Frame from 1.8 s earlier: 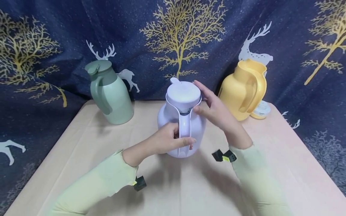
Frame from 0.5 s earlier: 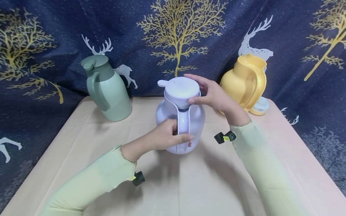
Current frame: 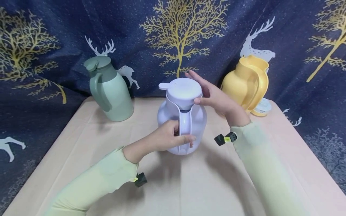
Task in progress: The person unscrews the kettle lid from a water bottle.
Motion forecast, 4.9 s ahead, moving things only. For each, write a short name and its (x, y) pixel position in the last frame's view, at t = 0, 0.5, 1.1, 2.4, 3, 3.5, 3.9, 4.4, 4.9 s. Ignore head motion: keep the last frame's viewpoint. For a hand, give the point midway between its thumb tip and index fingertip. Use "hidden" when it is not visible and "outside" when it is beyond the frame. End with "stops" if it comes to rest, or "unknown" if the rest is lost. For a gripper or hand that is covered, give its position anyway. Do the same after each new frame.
lavender kettle lid: (184, 91) (184, 91) (184, 91) (184, 91) (184, 90) (186, 85) (189, 74) (197, 79) (222, 93)
right hand: (190, 83) (195, 93) (192, 88) (192, 90) (190, 88) (194, 80) (196, 67) (206, 71) (230, 86)

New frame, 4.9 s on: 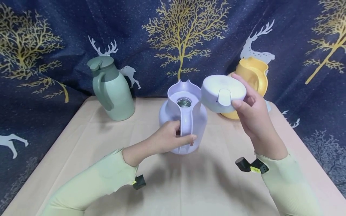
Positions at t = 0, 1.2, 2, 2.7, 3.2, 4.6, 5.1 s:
lavender kettle lid: (223, 93) (227, 128) (230, 137) (236, 145) (232, 143) (218, 142) (219, 142)
right hand: (231, 86) (233, 125) (234, 133) (235, 138) (229, 137) (217, 142) (223, 143)

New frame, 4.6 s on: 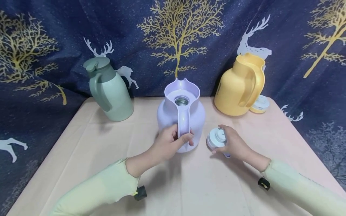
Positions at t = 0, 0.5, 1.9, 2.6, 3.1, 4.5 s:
lavender kettle body: (181, 118) (181, 118) (185, 110) (183, 99) (181, 93) (177, 87)
lavender kettle lid: (217, 139) (218, 139) (213, 127) (209, 117) (207, 110) (201, 102)
left hand: (192, 137) (190, 139) (191, 127) (190, 109) (189, 99) (181, 92)
right hand: (216, 139) (222, 140) (216, 126) (210, 115) (208, 110) (202, 101)

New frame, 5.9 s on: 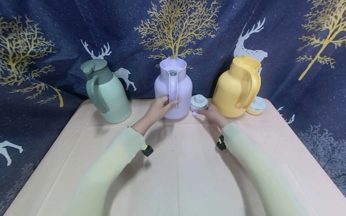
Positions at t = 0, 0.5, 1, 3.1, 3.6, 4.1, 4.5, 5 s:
green kettle body: (108, 96) (108, 96) (108, 96) (108, 96) (108, 96) (108, 97) (112, 103) (117, 110)
green kettle lid: (94, 65) (94, 65) (94, 65) (94, 65) (94, 65) (94, 67) (98, 71) (103, 78)
left hand: (175, 103) (164, 114) (144, 125) unknown
right hand: (199, 107) (201, 115) (185, 128) (121, 81) (116, 88) (117, 91) (120, 96) (128, 103)

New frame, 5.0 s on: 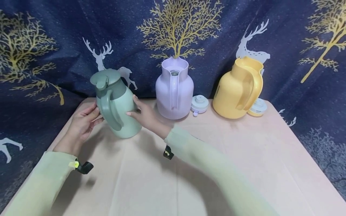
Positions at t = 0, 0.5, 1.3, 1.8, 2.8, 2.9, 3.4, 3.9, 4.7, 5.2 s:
green kettle body: (118, 110) (127, 117) (137, 124) (145, 128) (169, 134) (171, 134) (174, 133) stops
green kettle lid: (105, 77) (115, 84) (127, 92) (138, 95) (168, 101) (170, 101) (175, 100) stops
left hand: (97, 105) (107, 112) (118, 122) (125, 126) (149, 132) (151, 132) (155, 130) (155, 127) (167, 127) (182, 132)
right hand: (129, 103) (139, 110) (152, 118) (161, 123) (186, 130) (188, 131) (191, 130) stops

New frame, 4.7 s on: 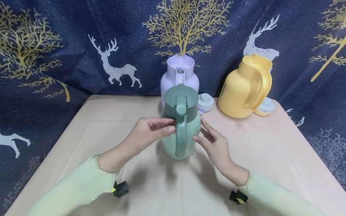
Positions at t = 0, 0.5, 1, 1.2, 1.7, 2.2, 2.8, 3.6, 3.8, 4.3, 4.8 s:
left hand: (173, 126) (188, 131) (186, 136) stops
right hand: (197, 128) (198, 128) (199, 125) (200, 119) (190, 100) (181, 97) (182, 98) (184, 96) (185, 96) (189, 95) (184, 96)

